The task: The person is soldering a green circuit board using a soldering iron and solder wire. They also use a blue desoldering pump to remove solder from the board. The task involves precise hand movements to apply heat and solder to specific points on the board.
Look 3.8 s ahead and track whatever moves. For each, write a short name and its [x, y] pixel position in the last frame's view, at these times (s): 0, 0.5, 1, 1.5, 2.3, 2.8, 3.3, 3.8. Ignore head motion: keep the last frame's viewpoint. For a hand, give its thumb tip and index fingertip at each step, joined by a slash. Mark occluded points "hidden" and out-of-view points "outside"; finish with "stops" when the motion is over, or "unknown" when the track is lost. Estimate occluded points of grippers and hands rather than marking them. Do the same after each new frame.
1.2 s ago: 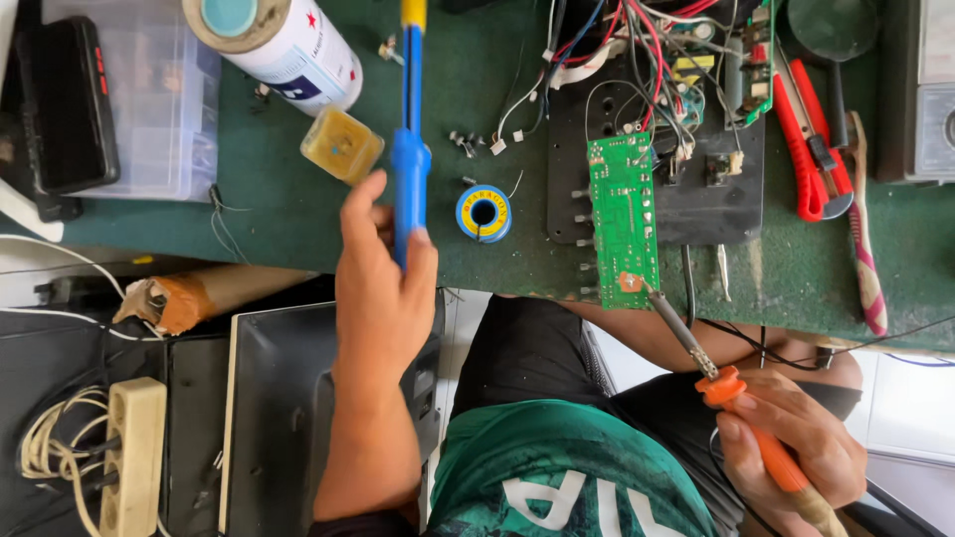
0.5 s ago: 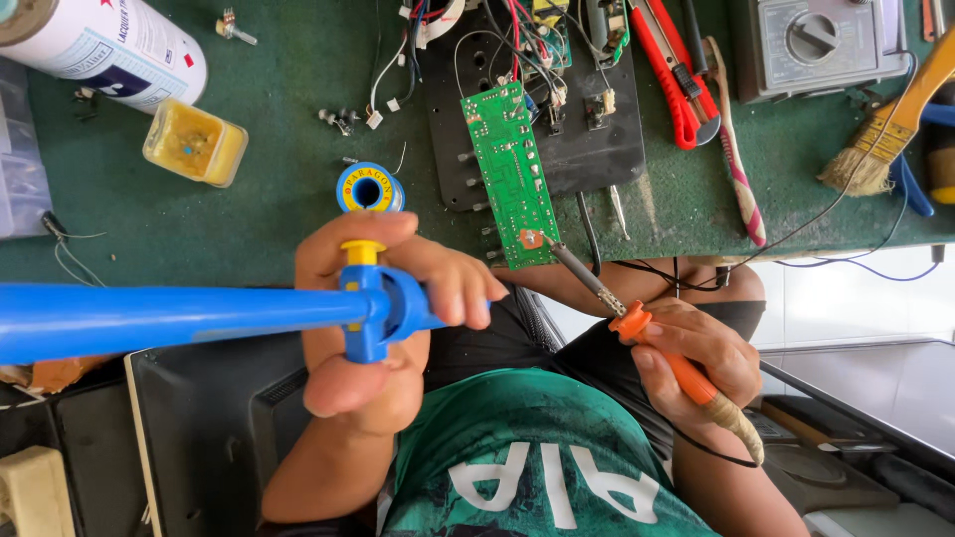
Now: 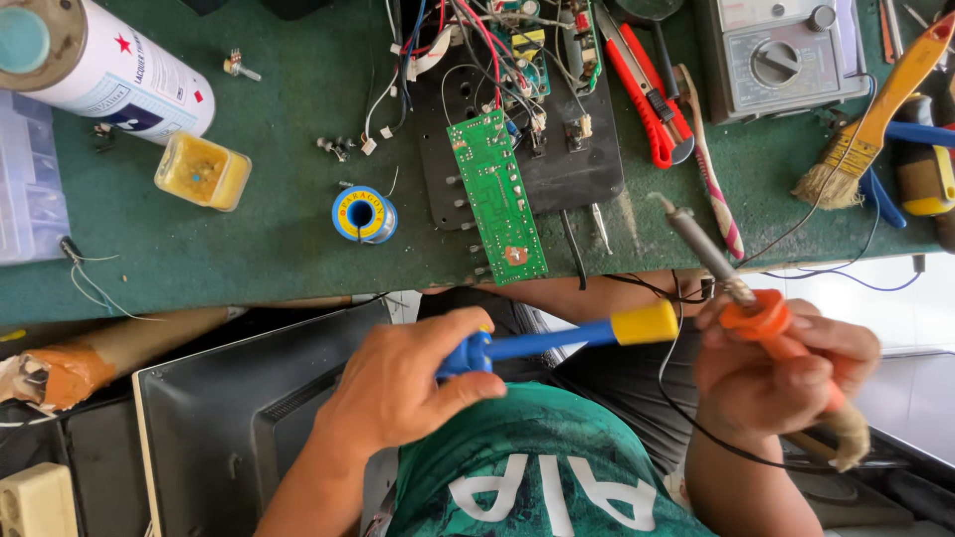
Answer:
blue desoldering pump: [480, 352] [599, 409] [351, 292] [357, 305] [433, 296] [399, 177] [434, 181] [526, 214]
orange-handled soldering iron: [758, 316] [638, 369] [638, 337] [607, 332] stops
left hand: [502, 387]/[488, 332] [615, 490]/[570, 383] [314, 319]/[402, 237] [373, 434]/[373, 229] [467, 403]/[456, 211] [410, 273]/[429, 122] [458, 269]/[465, 119] [554, 288]/[522, 122]
right hand: [812, 373]/[800, 335] [687, 413]/[683, 373] [657, 369]/[669, 351] [616, 360]/[627, 344] [622, 361]/[631, 344] [620, 358]/[632, 345] [617, 362]/[628, 352] [616, 349]/[627, 346]

